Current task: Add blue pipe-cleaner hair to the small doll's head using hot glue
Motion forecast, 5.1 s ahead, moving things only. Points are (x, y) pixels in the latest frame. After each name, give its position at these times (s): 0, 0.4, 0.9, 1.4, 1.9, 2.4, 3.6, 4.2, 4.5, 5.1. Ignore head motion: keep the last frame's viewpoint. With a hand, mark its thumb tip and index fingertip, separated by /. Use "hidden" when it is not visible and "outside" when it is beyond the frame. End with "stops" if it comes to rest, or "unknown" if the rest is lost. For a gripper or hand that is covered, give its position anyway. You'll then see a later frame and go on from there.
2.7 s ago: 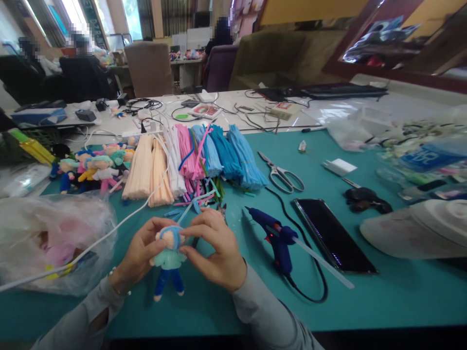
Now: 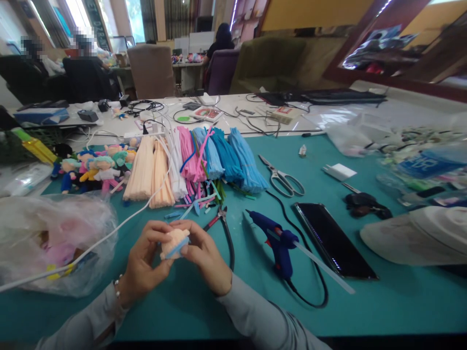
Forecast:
small pipe-cleaner doll: (174, 246) (174, 244) (171, 245) (174, 248) (175, 252) (174, 254) (172, 264) (171, 267) stops
left hand: (171, 255)/(171, 241) (170, 251)/(169, 237) (168, 247)/(165, 231) (165, 240)/(168, 225) (170, 244)/(170, 233) (172, 248)/(171, 234) (172, 232)/(169, 231) (171, 229)/(167, 235) (171, 230)/(165, 239) (175, 232)/(167, 236)
right hand: (180, 251)/(174, 232) (180, 246)/(173, 229) (176, 241)/(177, 233) (174, 238)/(177, 230) (171, 238)/(177, 233) (174, 240)/(178, 236) (173, 237)/(175, 231) (177, 234)/(174, 232) (173, 243)/(172, 234) (173, 244)/(172, 236)

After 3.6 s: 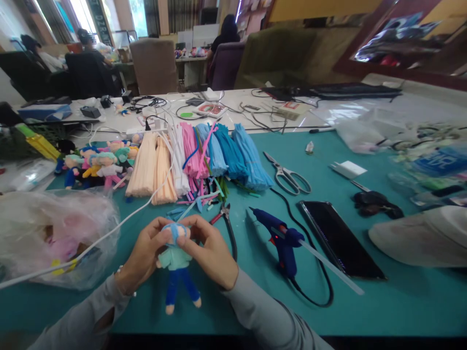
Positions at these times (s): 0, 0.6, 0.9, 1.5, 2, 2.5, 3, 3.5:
left hand: (174, 228)/(172, 228) (173, 226)/(169, 232) (174, 227)/(167, 235) (177, 229)/(169, 233) (176, 235)/(173, 229) (178, 244)/(174, 231) (179, 237)/(174, 232) (177, 230)/(169, 235)
right hand: (175, 234)/(178, 228) (179, 231)/(177, 229) (176, 239)/(175, 230) (175, 241)/(175, 232) (178, 244)/(177, 231) (178, 238)/(182, 236) (180, 232)/(180, 232) (179, 243)/(175, 236)

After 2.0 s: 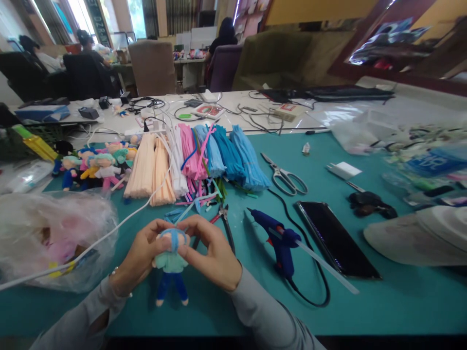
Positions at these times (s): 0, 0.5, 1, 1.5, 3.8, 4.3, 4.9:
small pipe-cleaner doll: (171, 262) (175, 260) (175, 266) (170, 267) (170, 240) (172, 244) (169, 241)
blue hot glue gun: (279, 235) (279, 235) (279, 235) (279, 235) (251, 268) (232, 302) (225, 299)
left hand: (174, 236)/(172, 230) (177, 246)/(173, 232) (177, 238)/(173, 233) (176, 231)/(167, 236) (165, 225)/(167, 210) (173, 248)/(162, 226) (171, 250)/(162, 231)
right hand: (177, 246)/(175, 232) (176, 239)/(181, 237) (179, 233)/(178, 233) (177, 245)/(173, 238) (234, 268)/(227, 263) (210, 291)/(212, 293) (203, 286)/(209, 290)

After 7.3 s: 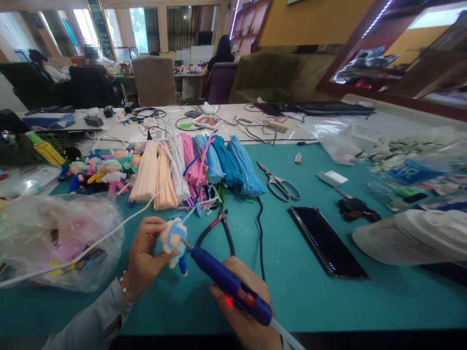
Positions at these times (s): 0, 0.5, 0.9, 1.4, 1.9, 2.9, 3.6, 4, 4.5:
small pipe-cleaner doll: (176, 246) (177, 249) (178, 250) (178, 254) (179, 257) (177, 257) (177, 255) (177, 253) (173, 241)
blue hot glue gun: (232, 285) (232, 286) (232, 285) (230, 284) (228, 284) (226, 285) (241, 281) (286, 264) (285, 238)
left hand: (176, 247)/(166, 229) (173, 246)/(166, 230) (173, 245)/(166, 230) (171, 245)/(164, 229) (173, 245)/(164, 229) (172, 242)/(164, 228) (170, 237)/(164, 226) (173, 232)/(172, 223) (166, 223)/(163, 216)
right hand: (211, 278)/(221, 290) (212, 277)/(222, 291) (211, 276)/(222, 290) (210, 277)/(220, 289) (209, 277)/(220, 290) (207, 277)/(218, 291) (219, 275)/(218, 281) (259, 258)/(248, 251) (267, 233)/(267, 236)

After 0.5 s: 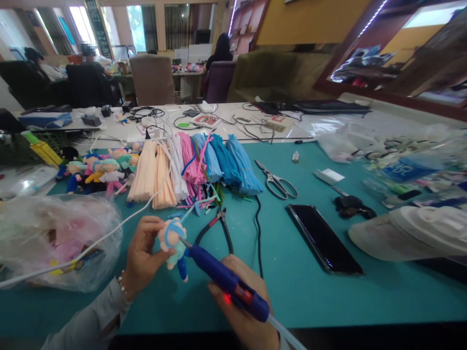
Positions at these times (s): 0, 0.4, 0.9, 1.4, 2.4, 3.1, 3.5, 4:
small pipe-cleaner doll: (175, 248) (176, 249) (177, 253) (177, 255) (176, 256) (175, 254) (176, 252) (171, 239)
blue hot glue gun: (229, 283) (230, 283) (227, 281) (226, 282) (223, 282) (238, 278) (283, 261) (282, 235)
left hand: (172, 245)/(164, 229) (171, 244)/(164, 229) (170, 243)/(162, 228) (171, 244)/(162, 228) (170, 241)/(162, 227) (168, 236)/(162, 225) (172, 230)/(170, 222) (164, 222)/(161, 215)
right hand: (210, 275)/(220, 288) (209, 274)/(220, 287) (208, 275)/(218, 287) (207, 275)/(218, 287) (205, 275)/(217, 288) (217, 273)/(216, 279) (257, 255)/(246, 249) (265, 231)/(265, 233)

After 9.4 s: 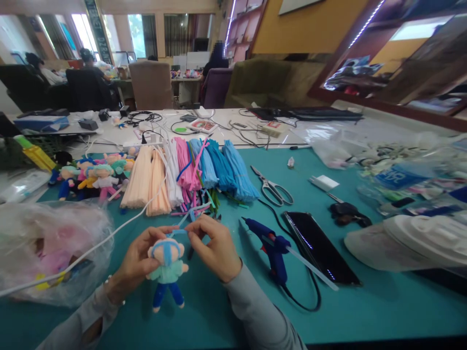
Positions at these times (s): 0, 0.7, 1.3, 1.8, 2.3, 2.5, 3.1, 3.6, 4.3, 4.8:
small pipe-cleaner doll: (167, 271) (170, 270) (168, 264) (168, 265) (166, 264) (166, 264) (163, 261) (156, 271) stops
left hand: (161, 258)/(164, 240) (164, 267)/(166, 245) (161, 259)/(163, 238) (160, 259)/(162, 238) (157, 256)/(159, 235) (158, 257)/(160, 236) (153, 249)/(157, 230) (153, 254)/(169, 237) (159, 252)/(174, 236) (157, 252)/(174, 236)
right hand: (192, 230)/(186, 235) (185, 231)/(190, 237) (188, 226)/(186, 224) (190, 227)/(192, 234) (194, 226)/(194, 233) (194, 227)/(195, 236) (195, 228)/(193, 239) (187, 238)/(183, 248) (182, 246)/(181, 254) (186, 240)/(183, 248)

